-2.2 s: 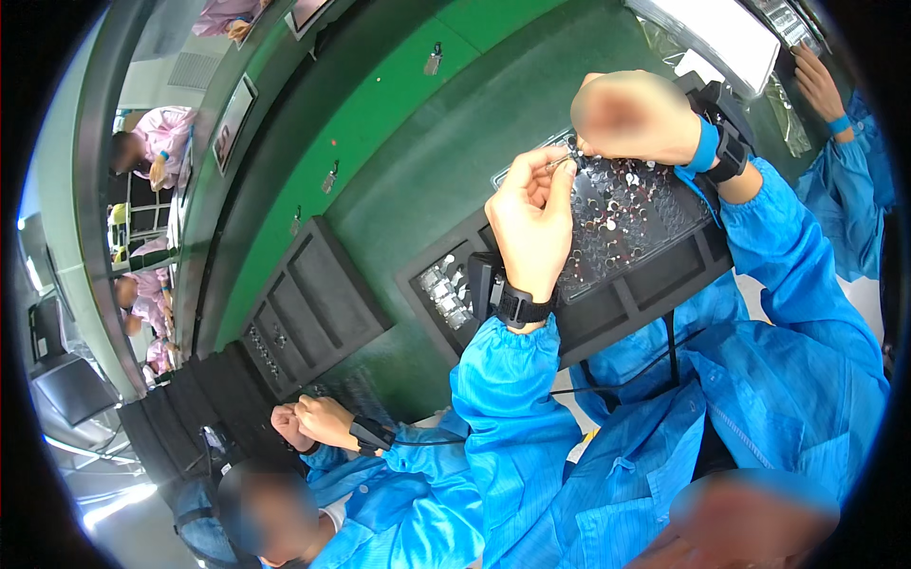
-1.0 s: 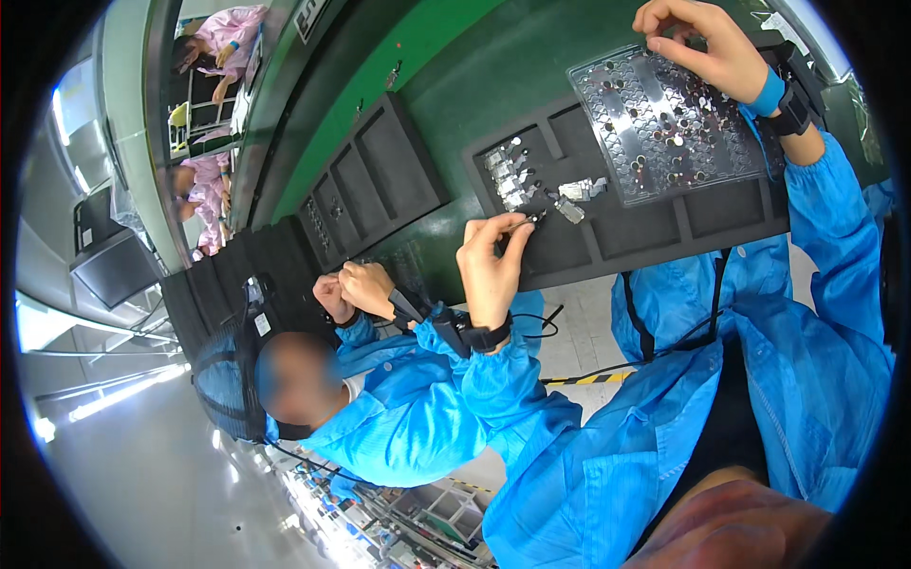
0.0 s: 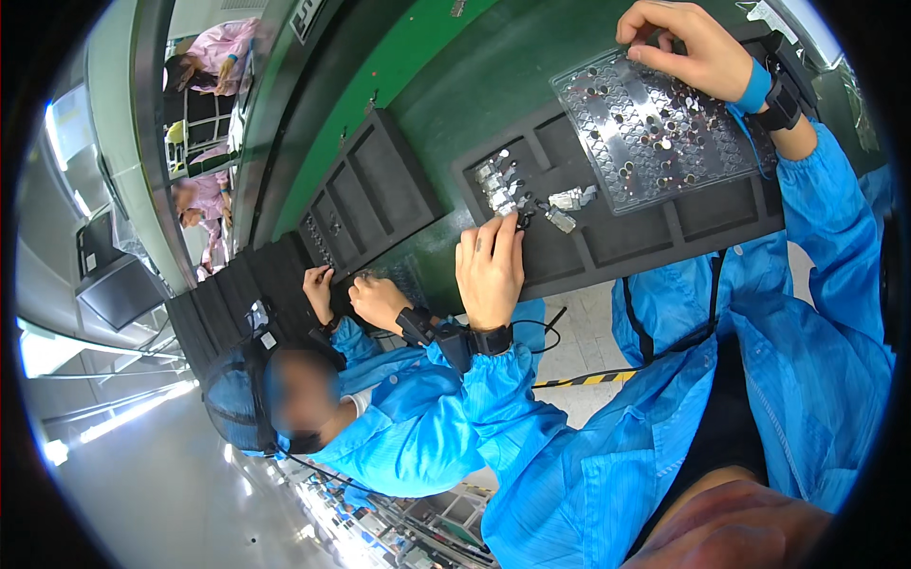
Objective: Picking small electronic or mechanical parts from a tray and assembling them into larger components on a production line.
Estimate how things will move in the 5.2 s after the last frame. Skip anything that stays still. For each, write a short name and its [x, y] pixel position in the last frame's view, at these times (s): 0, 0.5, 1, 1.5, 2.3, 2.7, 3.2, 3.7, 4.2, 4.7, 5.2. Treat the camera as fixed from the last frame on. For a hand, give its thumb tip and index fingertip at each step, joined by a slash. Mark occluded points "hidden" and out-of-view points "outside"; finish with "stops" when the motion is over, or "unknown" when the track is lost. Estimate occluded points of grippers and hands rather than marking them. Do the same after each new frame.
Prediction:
small circuit board with metal shield: [458, 7] [458, 7] [458, 7] [458, 7] [424, 31] [426, 17] [503, 38] [558, 52] hidden hidden hidden
left hand: [517, 235]/[513, 215] [522, 238]/[524, 225] [519, 239]/[518, 224] [513, 235]/[515, 222] [425, 46]/[422, 35] [435, 20]/[419, 14] [505, 51]/[491, 31] [563, 68]/[557, 49] [608, 85]/[603, 77] [628, 72]/[621, 68] [625, 83]/[616, 79]
right hand: [638, 55]/[634, 40] [637, 54]/[635, 41] [638, 57]/[634, 43] [639, 59]/[638, 47] [635, 55]/[636, 47] [636, 53]/[638, 46] [644, 63]/[633, 49] [684, 125]/[664, 103] [636, 84]/[627, 76] [648, 77]/[610, 35] [646, 84]/[626, 68]

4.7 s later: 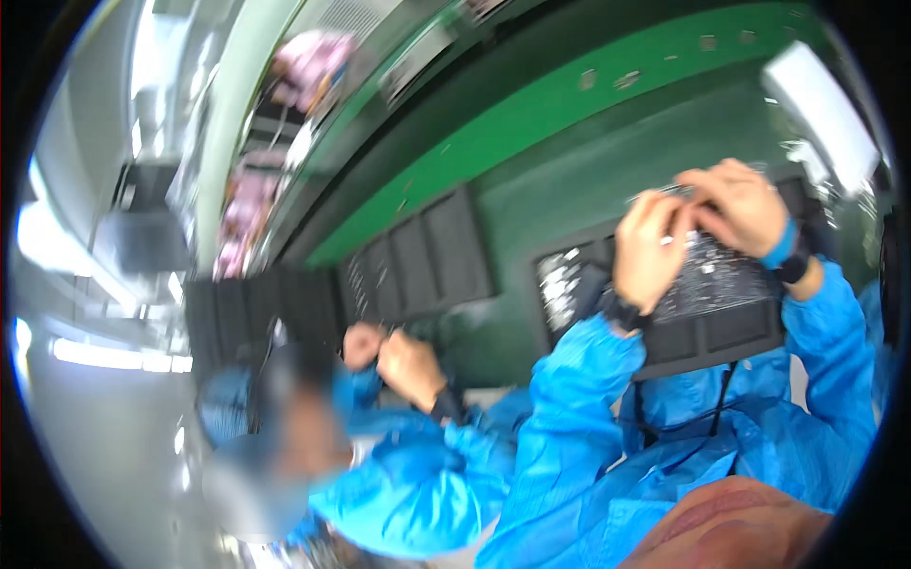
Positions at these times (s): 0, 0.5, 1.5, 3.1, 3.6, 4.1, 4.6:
left hand: [686, 209]/[681, 204] [682, 218]/[676, 214] [677, 223]/[677, 208] stops
right hand: [699, 214]/[680, 177] [697, 221]/[686, 206] [697, 221]/[699, 209] stops

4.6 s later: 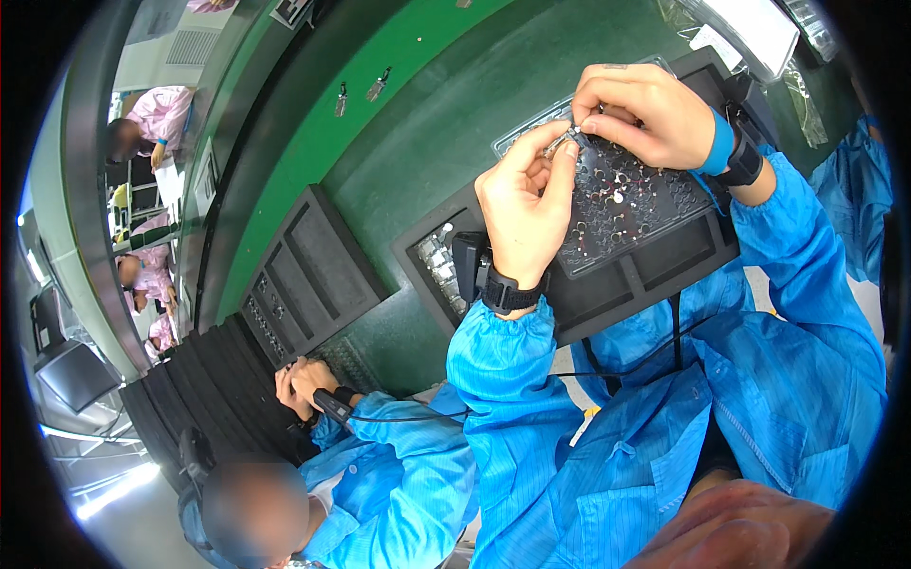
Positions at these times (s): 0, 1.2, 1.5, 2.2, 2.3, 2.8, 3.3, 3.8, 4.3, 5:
right hand: [592, 123]/[590, 113] [587, 119]/[589, 110] [586, 117]/[588, 109] [588, 121]/[586, 110] [587, 122]/[584, 112] [591, 119]/[584, 118] [594, 112]/[565, 65] [601, 123]/[566, 66] [592, 131]/[586, 125] [607, 124]/[601, 115]

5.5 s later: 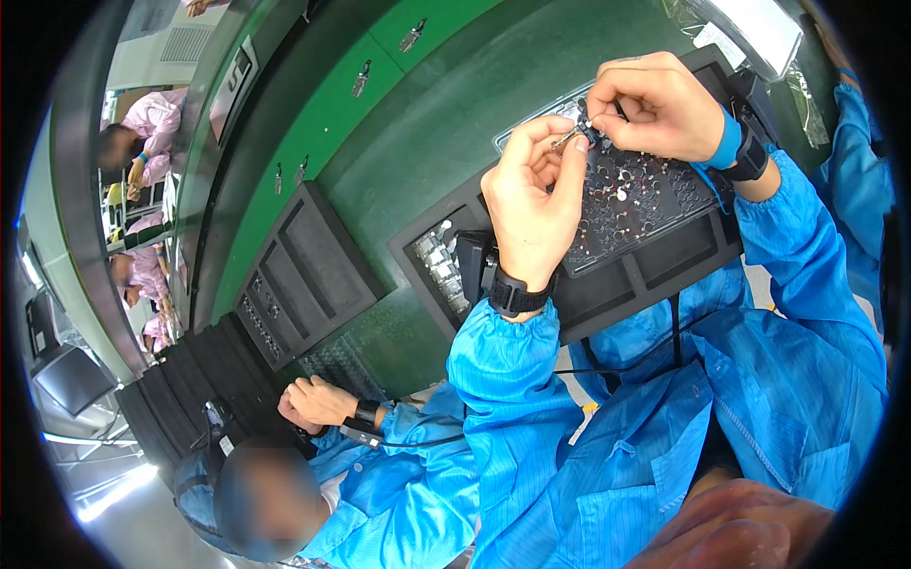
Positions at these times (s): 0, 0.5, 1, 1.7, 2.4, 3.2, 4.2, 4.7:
small circuit board with metal shield: [572, 137] [572, 137] [573, 140] [574, 142] [572, 142] [499, 311] [479, 309] hidden
small circuit board with metal shield: [413, 36] [413, 36] [413, 36] [413, 36] [413, 36] [413, 36] [413, 36] [328, 127]
coin-shaped component with wires: [587, 127] [585, 127] hidden hidden [584, 134] [508, 306] hidden hidden
left hand: [578, 140]/[565, 124] [577, 142]/[565, 124] [581, 145]/[569, 124] [580, 148]/[570, 128] [575, 146]/[566, 129] [479, 318]/[472, 306] [408, 237]/[404, 224] [332, 134]/[322, 129]
right hand: [608, 121]/[602, 111] [604, 122]/[601, 113] [607, 120]/[599, 117] [609, 124]/[603, 122] [597, 127]/[592, 124] [587, 107]/[577, 89] [581, 119]/[573, 110] [582, 84]/[575, 82]

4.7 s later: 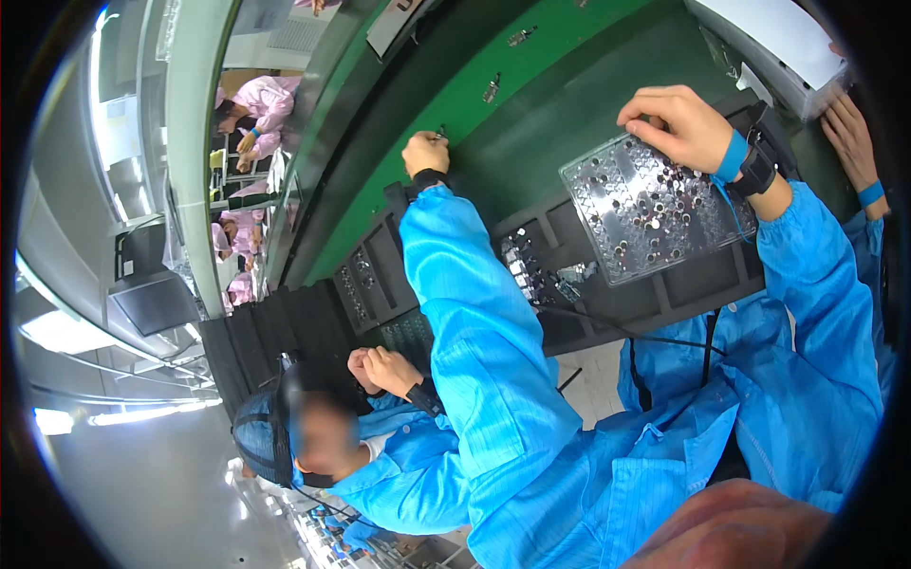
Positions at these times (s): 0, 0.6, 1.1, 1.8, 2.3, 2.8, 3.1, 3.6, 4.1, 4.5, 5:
small circuit board with metal shield: [440, 135] [526, 152] [520, 152] [576, 162] [583, 160] [591, 157] [591, 156] [583, 163] [595, 164] stops
coin-shaped component with wires: hidden hidden hidden [608, 147] [610, 159] [613, 163] [611, 167] [614, 165] stops
left hand: [442, 140]/[434, 134] [551, 148]/[530, 129] [550, 148]/[533, 134] [597, 169]/[591, 154] [604, 173]/[596, 161] [606, 171]/[599, 163] [608, 175]/[601, 167] [600, 172]/[591, 152] [612, 177]/[605, 158] stops
right hand: [635, 126]/[632, 123] [618, 181]/[608, 161] [609, 169]/[612, 160] [621, 141]/[615, 137] [626, 155]/[617, 147] [624, 161]/[620, 150] [622, 166]/[618, 156] [631, 159]/[629, 152] [630, 156]/[630, 151] [631, 158]/[630, 153] [625, 153]/[628, 151]

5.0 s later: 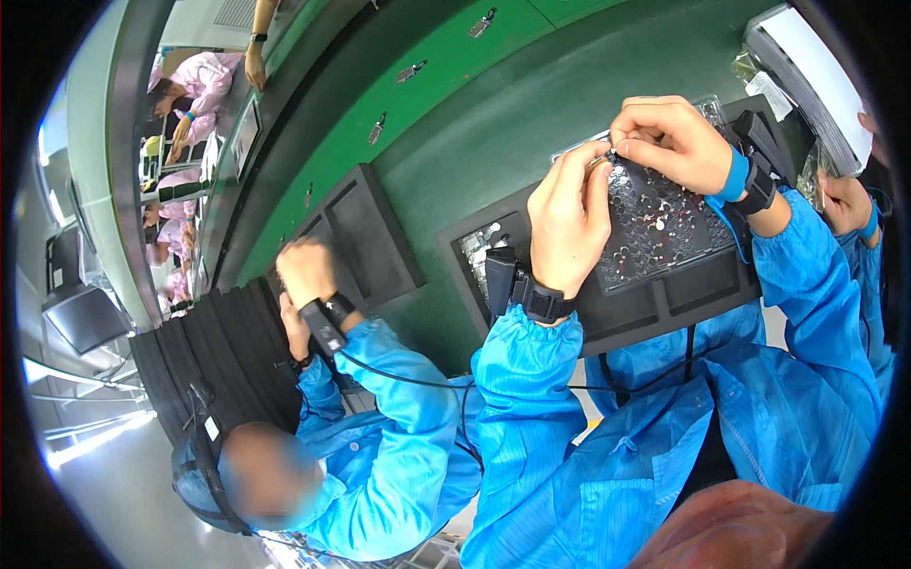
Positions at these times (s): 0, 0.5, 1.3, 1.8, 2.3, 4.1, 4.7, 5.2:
small circuit board with metal shield: [601, 159] [605, 158] [605, 157] [612, 156] [602, 157] [608, 170] [618, 174] [608, 165]
coin-shaped component with wires: [612, 152] [614, 150] [616, 150] [616, 151] [613, 146] [623, 160] [632, 167] [621, 156]
left hand: [606, 165]/[600, 143] [607, 165]/[602, 142] [609, 164]/[602, 142] [610, 163]/[607, 141] [610, 163]/[602, 141] [614, 175]/[608, 151] [621, 184]/[620, 158] [626, 173]/[620, 150]
right hand: [623, 145]/[624, 143] [624, 148]/[627, 140] [627, 147]/[629, 139] [626, 144]/[631, 137] [627, 142]/[631, 137] [633, 152]/[629, 146] [641, 164]/[635, 165] [636, 153]/[635, 154]

